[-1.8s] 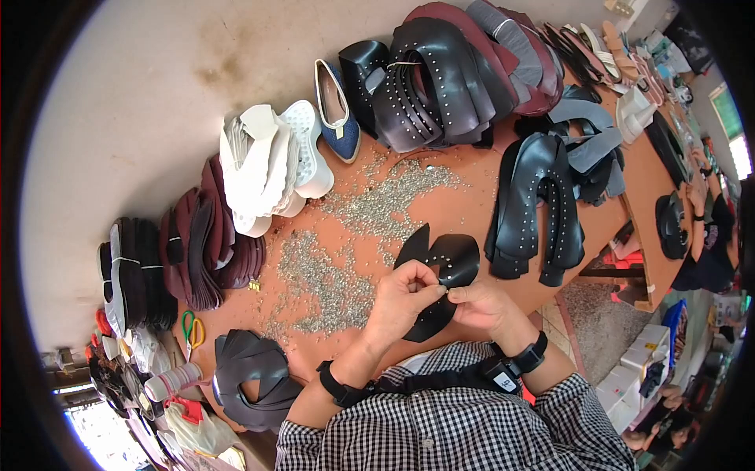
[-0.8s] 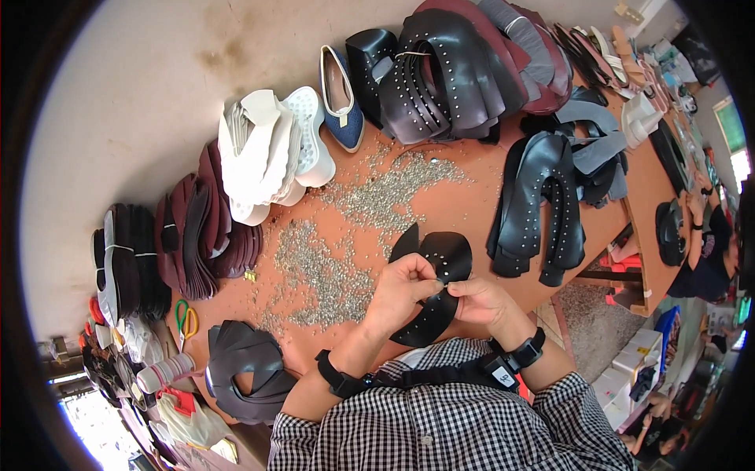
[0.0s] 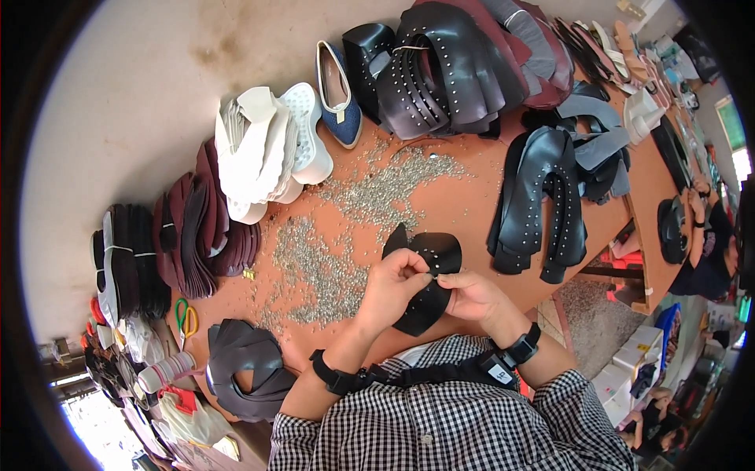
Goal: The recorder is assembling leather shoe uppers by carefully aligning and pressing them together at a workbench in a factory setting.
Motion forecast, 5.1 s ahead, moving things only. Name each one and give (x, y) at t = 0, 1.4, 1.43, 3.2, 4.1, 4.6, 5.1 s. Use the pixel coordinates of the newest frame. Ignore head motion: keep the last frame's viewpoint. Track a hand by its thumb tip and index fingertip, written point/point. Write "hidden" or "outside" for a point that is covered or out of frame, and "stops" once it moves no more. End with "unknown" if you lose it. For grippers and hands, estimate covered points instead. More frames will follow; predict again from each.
black studded leather shoe upper: (429, 271) (439, 267) (439, 267) (436, 258) (428, 248) (469, 235) (462, 242)
left hand: (430, 281)/(425, 274) (415, 287)/(421, 283) (414, 287)/(420, 284) (417, 278)/(412, 274) (400, 269)/(398, 258) (361, 261)/(360, 256) (365, 260)/(369, 248)
right hand: (440, 280)/(425, 268) (435, 281)/(426, 277) (433, 284)/(425, 280) (432, 273)/(425, 264) (432, 254)/(422, 243) (480, 234)/(477, 221) (482, 236)/(477, 222)

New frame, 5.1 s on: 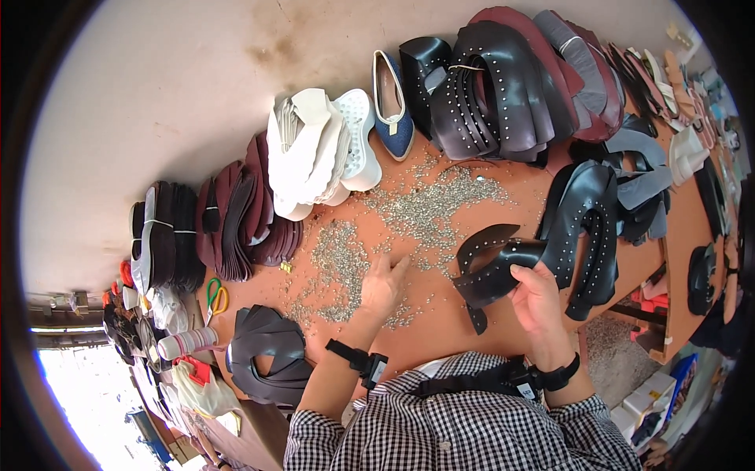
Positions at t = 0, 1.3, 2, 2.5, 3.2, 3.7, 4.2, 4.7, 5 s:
black studded leather shoe upper: (495, 268) (488, 261) stops
left hand: (401, 270)/(406, 259) (427, 255)/(424, 253) (449, 277)/(450, 270) stops
right hand: (515, 266)/(512, 252) (491, 271)/(485, 262) (471, 278)/(464, 269) (471, 283)/(463, 272) (467, 284)/(459, 273) stops

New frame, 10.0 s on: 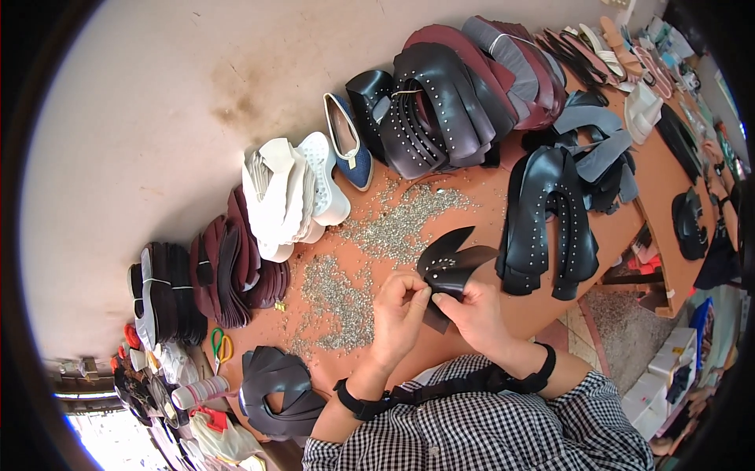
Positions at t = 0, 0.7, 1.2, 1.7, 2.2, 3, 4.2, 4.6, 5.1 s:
black studded leather shoe upper: (449, 271) (458, 278) (464, 285) (448, 297) (452, 304) (449, 299) (453, 284) stops
left hand: (423, 292)/(421, 287) (441, 292)/(438, 287) (452, 295)/(448, 294) (391, 262)/(391, 257) (374, 264)/(371, 260) (372, 260)/(369, 255) (422, 294)/(422, 294) stops
right hand: (438, 296)/(431, 287) (450, 296)/(443, 286) (459, 304)/(454, 287) (467, 284)/(469, 270) (467, 295)/(465, 279) (462, 297)/(455, 281) (439, 304)/(436, 293) stops

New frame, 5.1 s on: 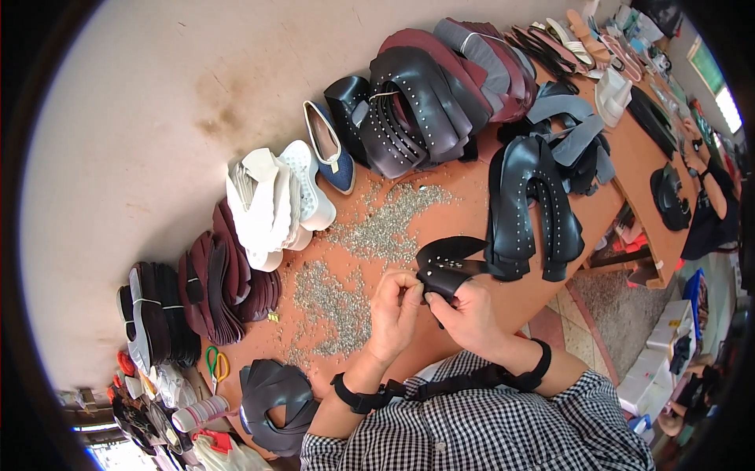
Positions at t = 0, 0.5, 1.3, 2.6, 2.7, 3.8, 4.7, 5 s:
black studded leather shoe upper: (446, 270) (444, 272) (450, 285) (451, 290) (450, 290) (467, 278) (454, 295) (462, 288)
left hand: (417, 285)/(415, 286) (417, 287)/(416, 284) (405, 274)/(404, 278) (364, 266)/(363, 259) (366, 266)/(364, 258) (438, 294)/(435, 288) (409, 277)/(406, 280) (368, 276)/(365, 276)
right hand: (432, 295)/(428, 283) (432, 299)/(429, 291) (459, 271)/(455, 270) (460, 284)/(454, 268) (460, 284)/(452, 270) (449, 294)/(446, 288) (462, 284)/(458, 279) (476, 271)/(474, 267)

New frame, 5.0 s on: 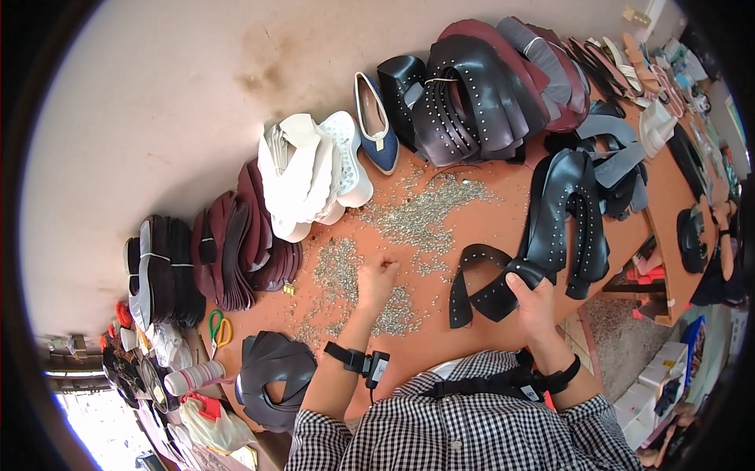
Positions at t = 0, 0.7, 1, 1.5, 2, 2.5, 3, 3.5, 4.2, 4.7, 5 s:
left hand: (395, 261)/(392, 261) (406, 263)/(404, 257) (405, 263)/(402, 257) (468, 292)/(469, 284) (474, 291)/(474, 288) (472, 291)/(472, 287) (469, 290)/(467, 285) (482, 296)/(476, 292) (404, 269)/(401, 267) (406, 267)/(403, 261) (403, 266)/(400, 260)
right hand: (510, 275)/(508, 271) (503, 285)/(503, 270) (499, 288)/(496, 271) (484, 295)/(483, 278) (485, 296)/(482, 287) (484, 295)/(482, 284) (481, 297)/(479, 284) (489, 303)/(490, 289) (507, 278)/(506, 274) (507, 280)/(504, 274) (521, 279)/(513, 276)

